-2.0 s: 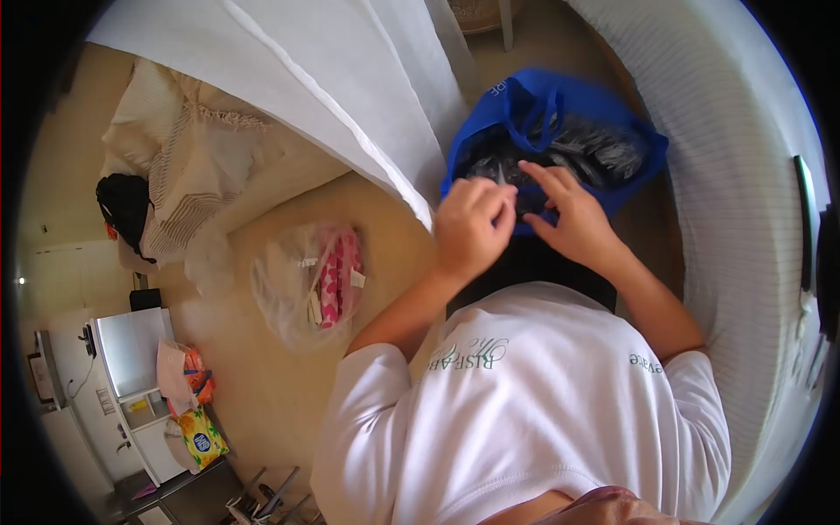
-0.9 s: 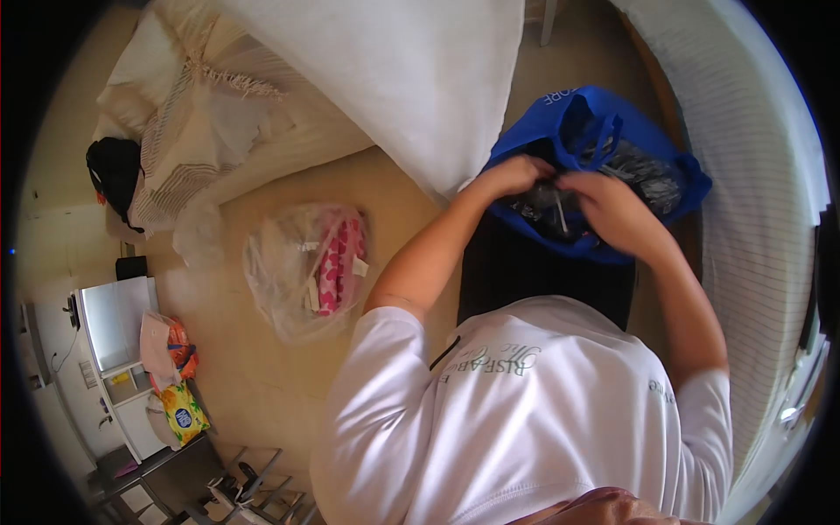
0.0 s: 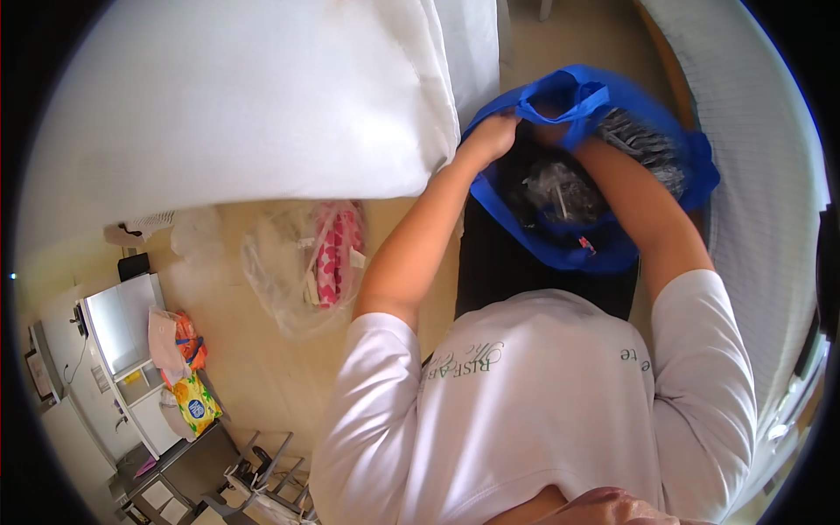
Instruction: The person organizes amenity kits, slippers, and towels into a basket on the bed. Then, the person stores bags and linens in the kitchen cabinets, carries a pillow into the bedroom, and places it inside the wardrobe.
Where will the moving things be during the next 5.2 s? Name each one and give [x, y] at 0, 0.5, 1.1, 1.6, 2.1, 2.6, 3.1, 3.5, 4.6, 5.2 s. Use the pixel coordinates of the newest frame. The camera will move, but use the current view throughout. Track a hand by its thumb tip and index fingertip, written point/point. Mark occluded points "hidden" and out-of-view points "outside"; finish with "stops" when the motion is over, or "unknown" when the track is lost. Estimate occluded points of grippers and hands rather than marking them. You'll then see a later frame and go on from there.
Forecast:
small white amenity packet: hidden hidden hidden hidden hidden [547, 246] [743, 424] hidden hidden hidden
left hand: [520, 111]/[522, 116] [517, 145]/[519, 132] [503, 150]/[508, 147] [536, 161]/[533, 147] [526, 162]/[524, 155] [593, 242]/[607, 226] [740, 422]/[768, 404] [612, 206]/[592, 187] [596, 117]/[576, 83] [517, 230]/[520, 223]
right hand: [530, 116]/[524, 106] [574, 160]/[583, 157] [569, 162]/[568, 164] [552, 147]/[546, 159] [518, 160]/[527, 159] unknown

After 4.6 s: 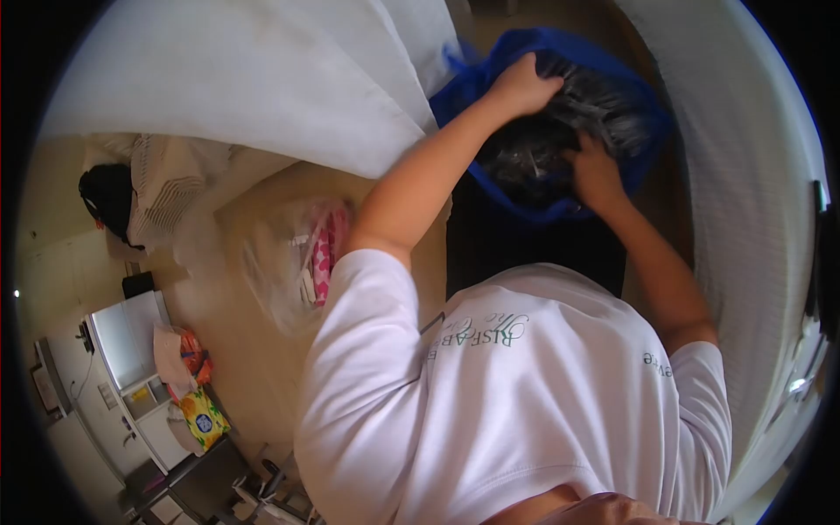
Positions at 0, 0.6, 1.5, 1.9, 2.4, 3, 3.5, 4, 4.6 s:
blue tote bag: [558, 125] [562, 127] [561, 143] stops
clear plastic bag of toiletries: [529, 161] [529, 163] [531, 169] [530, 158] [533, 171] [537, 152] [537, 153] [536, 154] [540, 148]
left hand: [553, 80]/[532, 54] [493, 195]/[496, 189] [503, 197]/[503, 179] [502, 207]/[514, 199] [482, 217]/[498, 204] [510, 205]/[509, 187] [513, 206]/[512, 191] [511, 207]/[509, 196] unknown
right hand: [580, 167]/[568, 152] [574, 174]/[558, 153] [555, 204]/[555, 206] [520, 188]/[510, 181] [545, 210]/[538, 205] [535, 171]/[530, 164] [533, 171]/[524, 165] [526, 170]/[520, 164] [525, 167]/[520, 159]

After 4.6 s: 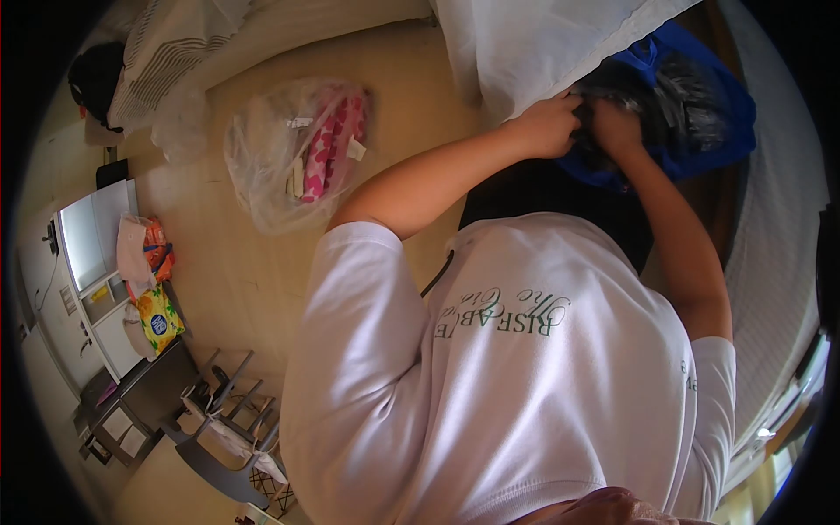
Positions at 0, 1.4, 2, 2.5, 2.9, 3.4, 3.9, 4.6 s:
clear plastic bag of toiletries: [613, 101] [614, 103] [604, 101] [632, 115] stops
right hand: [593, 113]/[587, 102] [596, 112]/[589, 100] [609, 109]/[609, 93] [611, 138]/[611, 141] stops

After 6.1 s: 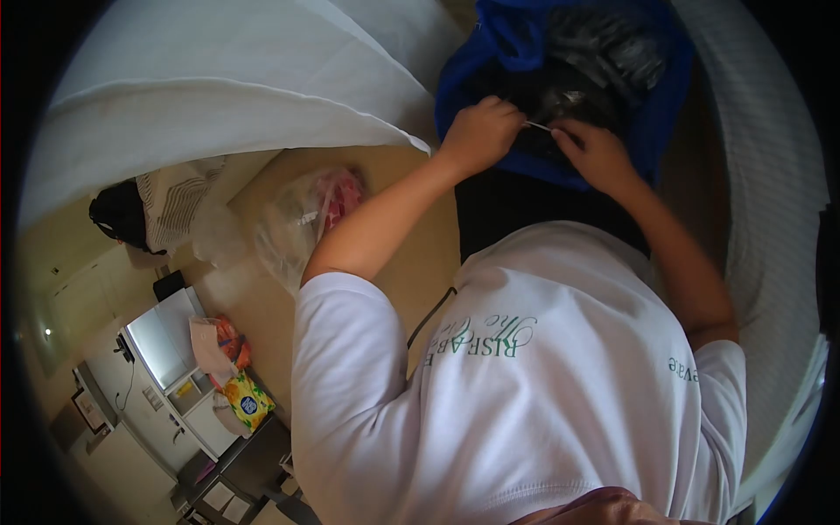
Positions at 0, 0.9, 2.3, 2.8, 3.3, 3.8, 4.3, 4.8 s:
blue tote bag: [564, 84] [564, 84] [564, 84] [566, 81] [567, 80] [581, 106] [618, 93] [619, 79]
left hand: [521, 128]/[521, 121] [516, 143]/[510, 125] outside [484, 89]/[482, 48] [483, 21]/outside [399, 25]/[376, 24] [668, 231]/[651, 218] [624, 194]/[626, 184]

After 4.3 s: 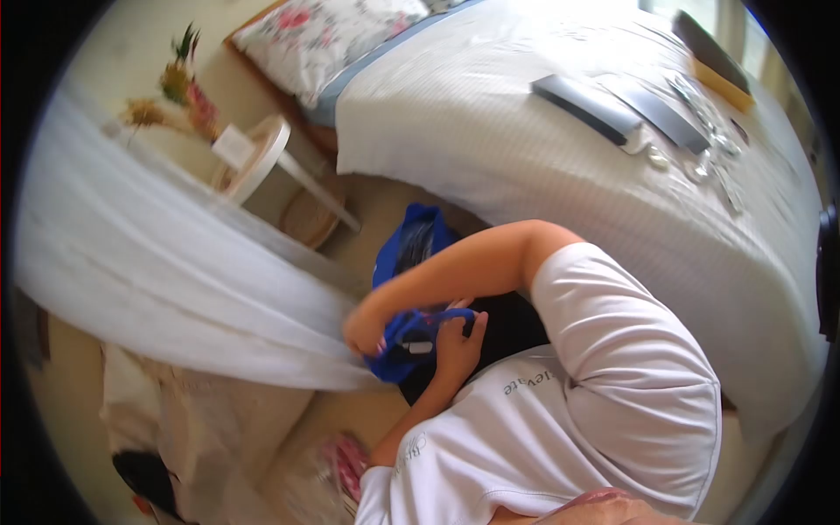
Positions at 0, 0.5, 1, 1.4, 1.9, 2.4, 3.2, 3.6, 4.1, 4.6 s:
blue tote bag: [413, 286] [415, 277] [416, 276] [406, 291] [399, 296] [404, 291] [387, 299] [399, 298] [401, 297] [405, 292]
left hand: [485, 317]/[478, 321] [441, 326]/[442, 321] [420, 299]/[421, 297] [402, 292]/[427, 302] [412, 300]/[417, 301] [389, 312]/[383, 329] [415, 305]/[396, 283] [392, 283]/[405, 292] [386, 281]/[406, 298] [377, 283]/[391, 287]
right hand: [375, 357]/[367, 358] [395, 353]/[390, 357] [388, 305]/[377, 308] [439, 264]/[436, 269] [418, 296]/[414, 297] [422, 238]/[426, 236] [397, 310]/[391, 297] [392, 285]/[389, 285] [395, 287]/[398, 290] [412, 304]/[409, 300]

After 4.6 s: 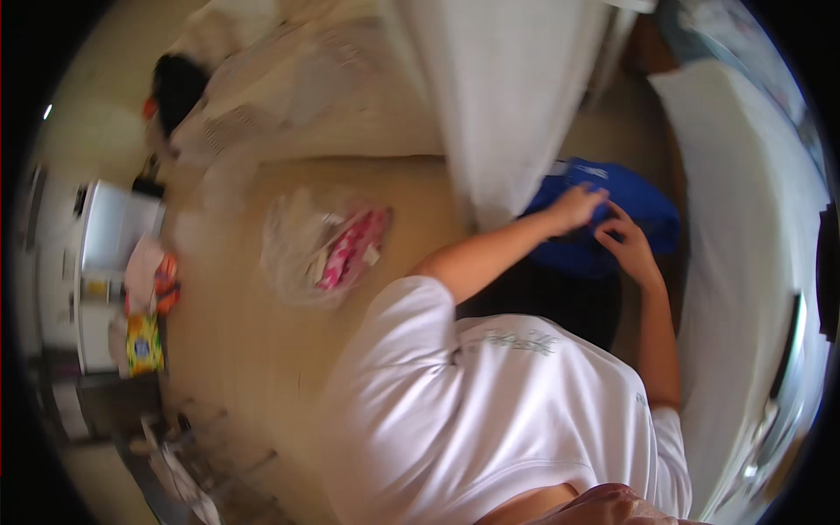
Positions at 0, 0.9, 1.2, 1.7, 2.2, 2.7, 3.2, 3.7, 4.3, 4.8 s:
blue tote bag: [601, 217] [597, 221] [598, 222] [601, 212] [635, 152] [601, 169] [622, 143] [644, 94] hidden hidden
left hand: [604, 186]/[600, 199] [592, 231]/[583, 224] [554, 241]/[546, 223] [544, 214]/[542, 236] [627, 82]/[627, 98] [576, 157]/[542, 138] [626, 151]/[589, 137] [591, 150]/[573, 116] [589, 149]/[572, 114] [592, 165]/[581, 169]
right hand: [602, 235]/[604, 229] [611, 205]/[613, 201] [641, 204]/[645, 205] [625, 244]/[625, 250] [664, 177]/[659, 186] [659, 168]/[660, 173] [616, 188]/[627, 165] [630, 120]/[638, 106] [639, 108]/[651, 102] [591, 184]/[589, 184]

